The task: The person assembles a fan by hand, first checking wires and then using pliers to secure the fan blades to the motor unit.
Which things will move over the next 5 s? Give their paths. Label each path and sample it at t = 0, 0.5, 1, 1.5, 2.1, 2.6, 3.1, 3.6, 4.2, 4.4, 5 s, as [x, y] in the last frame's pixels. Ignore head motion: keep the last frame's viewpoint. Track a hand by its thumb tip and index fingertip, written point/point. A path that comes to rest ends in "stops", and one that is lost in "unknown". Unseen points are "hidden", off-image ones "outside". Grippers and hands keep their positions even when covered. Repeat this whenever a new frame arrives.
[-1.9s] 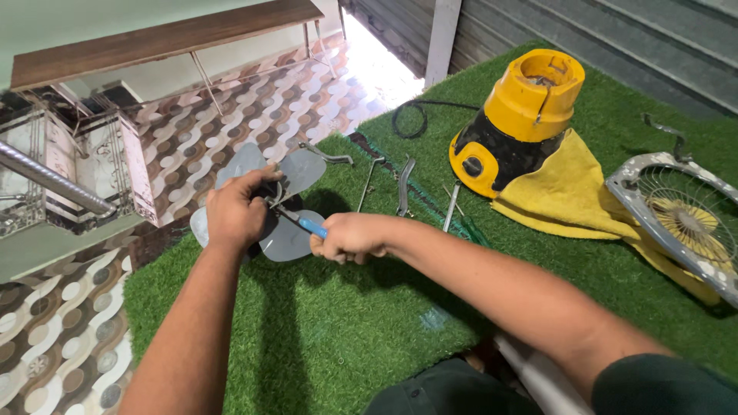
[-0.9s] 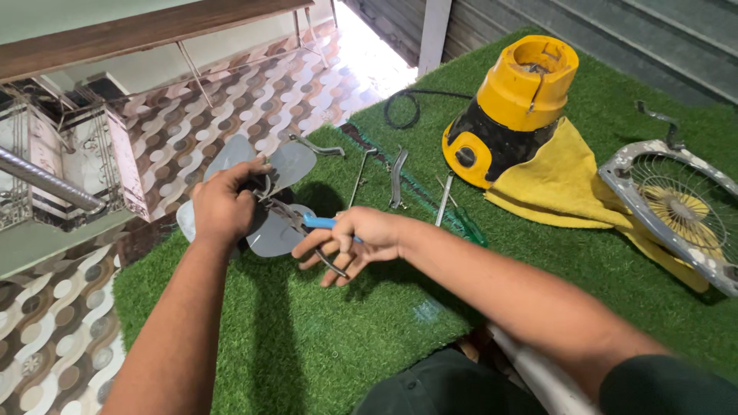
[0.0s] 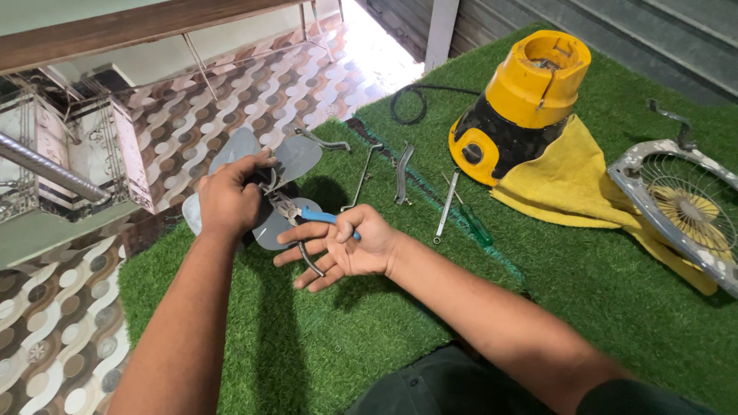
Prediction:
blue-handled pliers: [296, 214] [299, 213] [297, 219] [300, 214] [300, 211] [301, 214] [319, 208] [308, 209] [296, 215] stops
right hand: [343, 232]/[282, 241] [341, 238]/[292, 242] [341, 241]/[280, 251] [349, 229]/[279, 239] [342, 234]/[303, 239] [337, 245]/[305, 252] [355, 239]/[342, 242] [352, 235]/[304, 243] [338, 241]/[288, 245] [339, 239]/[288, 246] [341, 241]/[300, 240]

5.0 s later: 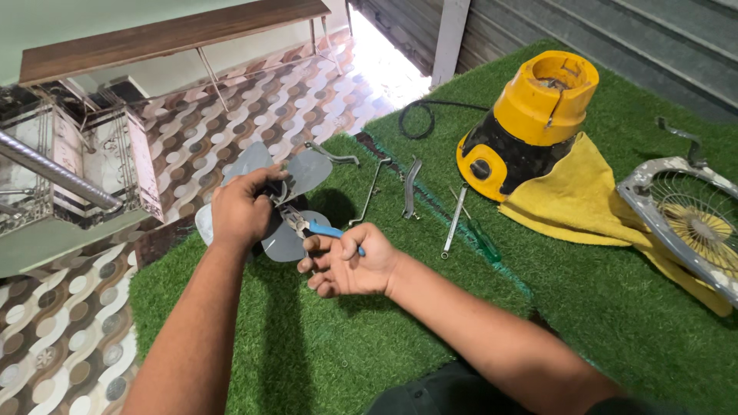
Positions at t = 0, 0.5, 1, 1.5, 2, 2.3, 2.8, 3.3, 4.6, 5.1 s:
blue-handled pliers: [304, 227] [305, 226] [317, 234] [309, 223] [307, 223] [305, 222] [310, 228] [323, 231] [309, 224] [310, 224]
right hand: [349, 251]/[308, 249] [342, 260]/[331, 251] [353, 271]/[318, 266] [353, 245]/[291, 248] [352, 245]/[295, 245] [352, 244]/[289, 243] [349, 255]/[287, 252] [342, 282]/[327, 268] [360, 244]/[294, 238] [362, 242]/[296, 235]

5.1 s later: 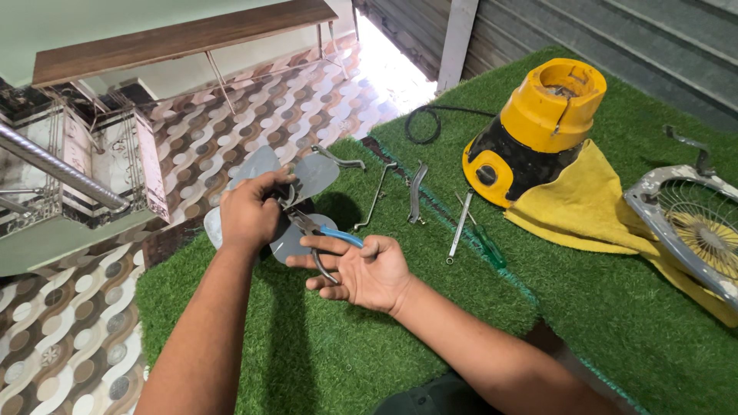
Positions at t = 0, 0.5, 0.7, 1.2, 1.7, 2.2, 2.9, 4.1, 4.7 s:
blue-handled pliers: [315, 229] [314, 229] [312, 229] [314, 232] [314, 238] [337, 246] [322, 248] [311, 233] [312, 233]
right hand: [367, 248]/[301, 241] [367, 249]/[303, 242] [365, 253]/[310, 242] [363, 258]/[342, 250] [356, 276]/[316, 268] [336, 309]/[325, 273] [356, 279]/[309, 281] [351, 249]/[302, 238] [352, 246]/[303, 235]

